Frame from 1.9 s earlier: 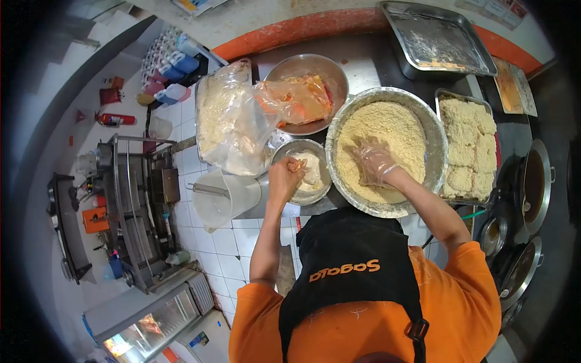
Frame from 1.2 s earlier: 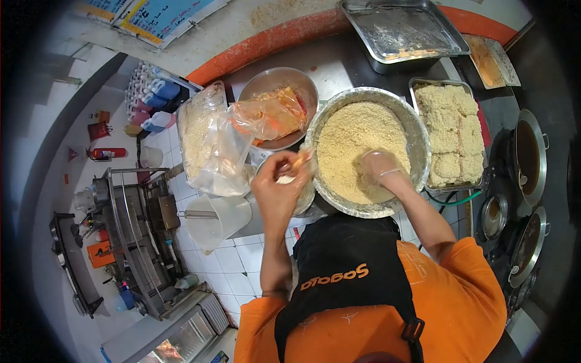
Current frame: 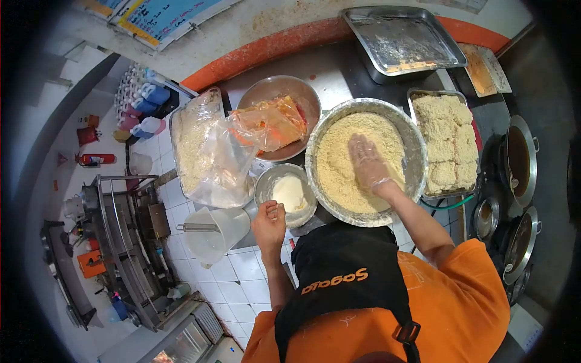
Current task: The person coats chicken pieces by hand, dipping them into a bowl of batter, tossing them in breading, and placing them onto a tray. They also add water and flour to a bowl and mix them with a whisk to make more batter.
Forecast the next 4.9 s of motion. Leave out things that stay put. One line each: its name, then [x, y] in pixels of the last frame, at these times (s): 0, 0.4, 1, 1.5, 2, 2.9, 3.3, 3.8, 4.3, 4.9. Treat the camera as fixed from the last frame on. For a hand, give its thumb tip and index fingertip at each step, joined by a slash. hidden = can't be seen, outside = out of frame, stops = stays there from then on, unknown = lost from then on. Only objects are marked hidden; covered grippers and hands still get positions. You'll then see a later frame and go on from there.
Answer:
pink chicken piece: [350, 159] [350, 159] [350, 159] hidden hidden [375, 153] [450, 173] hidden hidden hidden
left hand: [280, 207]/[273, 204] [279, 211]/[273, 210] [278, 213]/[273, 211] [282, 210]/[276, 208] [280, 212]/[274, 210] [280, 211]/[274, 208] [280, 210]/[276, 207] [281, 206]/[276, 202] [247, 137]/[252, 130] [264, 127]/[260, 127]
right hand: [362, 163]/[354, 140] [362, 157]/[370, 144] [366, 197]/[379, 174] [362, 197]/[369, 186] [364, 172]/[352, 152] [380, 144]/[387, 137] [457, 161]/[452, 159] [452, 159]/[470, 156] [459, 160]/[479, 159] [454, 168]/[461, 157]

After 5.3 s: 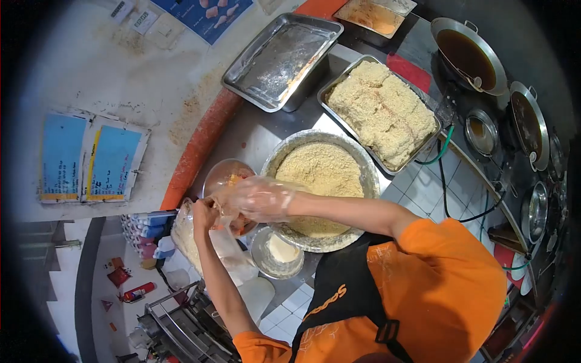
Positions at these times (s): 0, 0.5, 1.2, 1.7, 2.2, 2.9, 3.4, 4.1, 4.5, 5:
pale pink chicken piece: hidden [200, 204] [251, 232] [265, 246] [271, 250] [263, 251] [290, 243] [281, 244] [272, 251] [267, 236]
plastic bag of marinated chicken: [231, 198] [225, 209] [234, 207] stops
left hand: [216, 206]/[215, 206] [196, 204]/[194, 199] [244, 247]/[239, 240] [257, 259]/[258, 251] [251, 257]/[250, 255] [253, 266]/[250, 262] [290, 246]/[286, 243] [269, 248]/[270, 248] [267, 260]/[263, 259] [258, 242]/[253, 244]
right hand: [244, 214]/[227, 198] [216, 209]/[220, 202] [245, 237]/[242, 231] [259, 254]/[250, 248] [264, 249]/[270, 246] [255, 239]/[259, 234] [292, 186]/[293, 186] [290, 206]/[286, 203] [307, 226]/[271, 205] [315, 212]/[308, 200]

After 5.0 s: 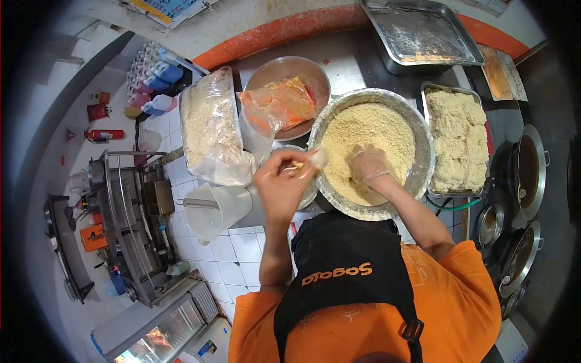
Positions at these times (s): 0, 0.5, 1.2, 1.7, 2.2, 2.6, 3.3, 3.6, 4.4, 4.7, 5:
pale pink chicken piece: [314, 160] hidden hidden [376, 132] [366, 140] [369, 139] [374, 138] [377, 138] hidden hidden hidden
left hand: [309, 160]/[302, 158] [316, 167]/[310, 165] [279, 187]/[276, 188] [273, 195]/[270, 193] [279, 192]/[276, 190] [277, 191]/[274, 190] [283, 190]/[279, 189] [283, 189]/[280, 187] [278, 185]/[274, 181] [249, 135]/[252, 127] [273, 110]/[273, 110]
right hand: [355, 170]/[355, 154] [371, 168]/[379, 154] [365, 147]/[360, 126] [367, 134]/[376, 124] [364, 176]/[372, 166] [361, 165]/[369, 150] [355, 148]/[372, 136] [381, 133]/[383, 128] [462, 140]/[477, 140] [458, 140]/[477, 138] [485, 156]/[494, 151]

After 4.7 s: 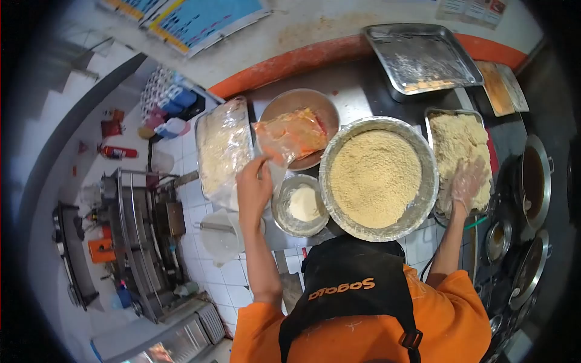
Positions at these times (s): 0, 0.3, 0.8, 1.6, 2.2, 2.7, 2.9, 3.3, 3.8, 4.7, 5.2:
yellowish chicken piece: hidden hidden hidden [245, 119] [307, 189] [304, 198] [304, 199] [298, 202] [300, 204] [299, 205] [310, 195]
left hand: [266, 166]/[268, 158] [286, 141]/[287, 140] [282, 134]/[282, 133] [234, 124]/[233, 115] [305, 181]/[309, 180] [291, 199]/[290, 194] [290, 205]/[286, 200] [307, 207]/[304, 203] [289, 205]/[288, 203] [293, 205]/[292, 202] [309, 199]/[305, 189]
right hand: [461, 162]/[479, 158] [486, 176]/[494, 169] [456, 175]/[460, 165] [301, 121]/[306, 122] [302, 171]/[299, 169] [311, 194]/[310, 188] [314, 193]/[311, 185] [356, 170]/[351, 165] [382, 169]/[377, 163] [360, 201]/[350, 171] [368, 204]/[361, 185]

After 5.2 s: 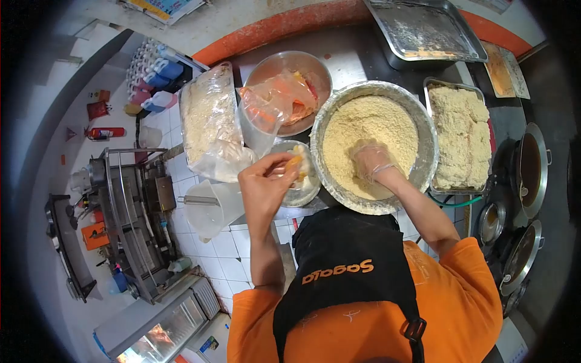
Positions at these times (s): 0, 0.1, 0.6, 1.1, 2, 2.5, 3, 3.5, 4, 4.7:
yellowish chicken piece: [298, 162] [326, 148] hidden hidden [354, 154] hidden hidden hidden [367, 138] [477, 142]
left hand: [296, 166]/[292, 156] [320, 154]/[314, 141] [310, 161]/[302, 153] [285, 186]/[280, 181] [275, 194]/[270, 189] [276, 191]/[270, 186] [276, 192]/[271, 187] [276, 194]/[271, 188] [278, 199]/[272, 192] [303, 220]/[294, 214]
right hand: [361, 174]/[353, 153] [371, 172]/[372, 154] [373, 160]/[380, 152] [354, 139]/[359, 123] [366, 159]/[376, 137] [372, 172]/[378, 171] [364, 165]/[369, 152] [384, 134]/[394, 137] [379, 129]/[382, 128] [478, 135]/[481, 136]

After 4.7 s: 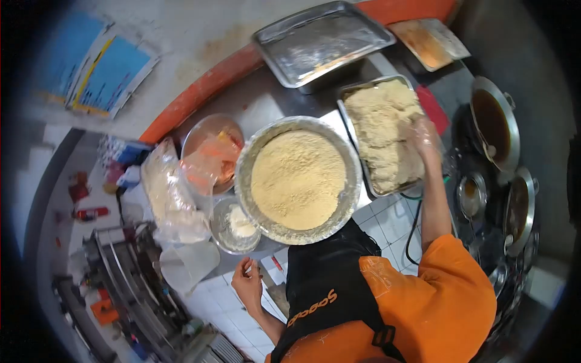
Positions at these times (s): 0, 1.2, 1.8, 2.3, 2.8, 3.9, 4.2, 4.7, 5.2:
clear plastic bag of flour: [183, 226] [183, 225] [161, 216] [163, 248] [207, 262] [204, 257] [202, 259] [211, 268] [216, 264]
left hand: [254, 262]/[248, 258] [192, 282]/[189, 286] [181, 291]/[171, 287] [196, 282]/[187, 255] [201, 289]/[185, 277] [188, 282]/[176, 271] [187, 283]/[177, 273] [211, 295]/[197, 287] [202, 294]/[190, 288]
right hand: [405, 122]/[411, 121] [169, 238]/[174, 222] [146, 223]/[152, 218] [117, 273]/[124, 269] [198, 247]/[199, 232] [212, 228]/[216, 231] [208, 228]/[213, 231] [186, 258]/[188, 252] [204, 233]/[213, 234]

